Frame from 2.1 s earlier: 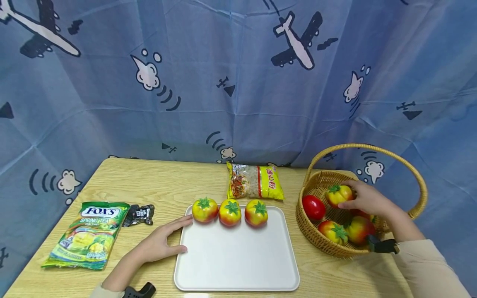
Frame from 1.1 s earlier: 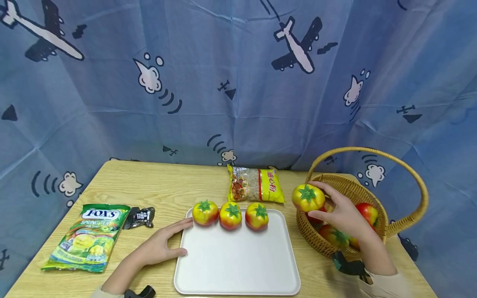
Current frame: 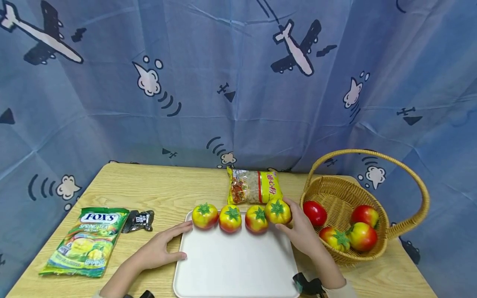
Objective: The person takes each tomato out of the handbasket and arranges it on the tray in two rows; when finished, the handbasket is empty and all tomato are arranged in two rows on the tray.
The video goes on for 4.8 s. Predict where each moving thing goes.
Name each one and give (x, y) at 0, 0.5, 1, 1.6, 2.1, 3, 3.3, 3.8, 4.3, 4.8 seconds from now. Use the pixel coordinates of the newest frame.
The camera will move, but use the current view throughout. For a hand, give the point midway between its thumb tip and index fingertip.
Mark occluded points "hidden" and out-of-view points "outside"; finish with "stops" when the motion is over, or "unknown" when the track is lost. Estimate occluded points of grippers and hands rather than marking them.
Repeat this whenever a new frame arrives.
right hand: (287, 211) (286, 214) (286, 218) (286, 215) (288, 212) (334, 187) (335, 190) (329, 200) (325, 209) (323, 211)

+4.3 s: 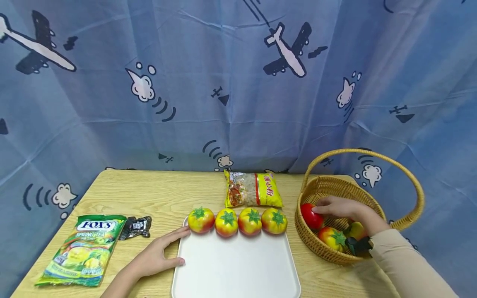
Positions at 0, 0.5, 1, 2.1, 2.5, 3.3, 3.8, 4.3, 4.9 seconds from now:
yellow-red tomato: (312, 216) (312, 218) (312, 218) (317, 201) (318, 199) (305, 202) (290, 210) (270, 222) (245, 237)
right hand: (322, 209) (320, 211) (318, 211) (321, 199) (323, 195) (310, 198) (295, 206) (277, 218) (254, 232)

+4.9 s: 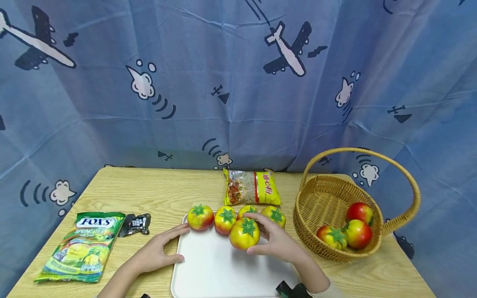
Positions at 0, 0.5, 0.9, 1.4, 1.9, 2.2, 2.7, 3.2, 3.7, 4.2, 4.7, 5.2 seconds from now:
yellow-red tomato: (244, 234) (220, 242) (206, 246) (201, 253) (200, 254) stops
right hand: (253, 229) (227, 237) (215, 242) (209, 248) (208, 249) (208, 248) (208, 247) (216, 244) (243, 230) (287, 214) (322, 201) (331, 201)

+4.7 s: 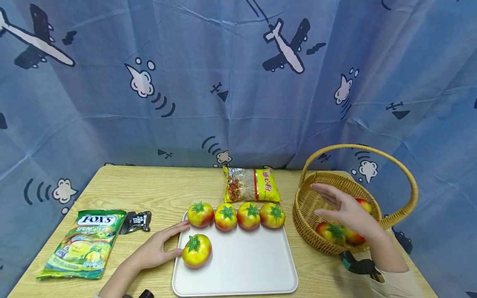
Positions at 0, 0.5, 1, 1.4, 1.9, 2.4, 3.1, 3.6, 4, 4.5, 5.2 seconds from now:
yellow-red tomato: (331, 233) (331, 233) (331, 233) (331, 234) (331, 233) (329, 232) (326, 229) (326, 221) (323, 215) (316, 205) (290, 208)
right hand: (321, 197) (330, 197) (335, 216) (336, 225) (337, 231) (336, 232) (331, 226) (329, 217) (328, 210) (321, 200) (297, 205)

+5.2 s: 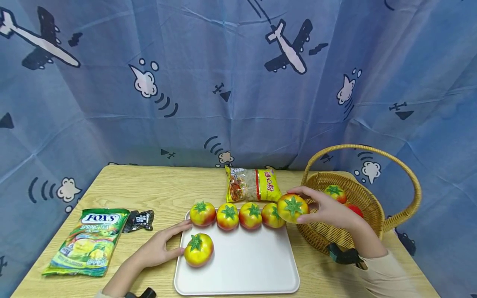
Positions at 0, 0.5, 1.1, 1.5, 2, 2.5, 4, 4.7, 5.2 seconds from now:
yellow-red tomato: (292, 208) (273, 214) (248, 224) (240, 232) (231, 244) (228, 248) stops
right hand: (299, 205) (280, 210) (256, 219) (248, 227) (238, 239) (235, 244) (242, 241) (280, 213) (325, 185)

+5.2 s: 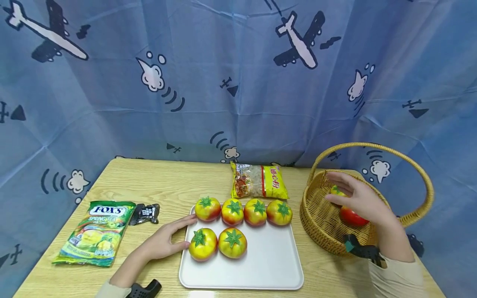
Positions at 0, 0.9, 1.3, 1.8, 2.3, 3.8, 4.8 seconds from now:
yellow-red tomato: (339, 195) (339, 195) (341, 195) (340, 195) (340, 189) (319, 195) (278, 221)
right hand: (333, 185) (348, 179) (349, 188) (348, 191) (347, 185) (327, 191) (286, 217)

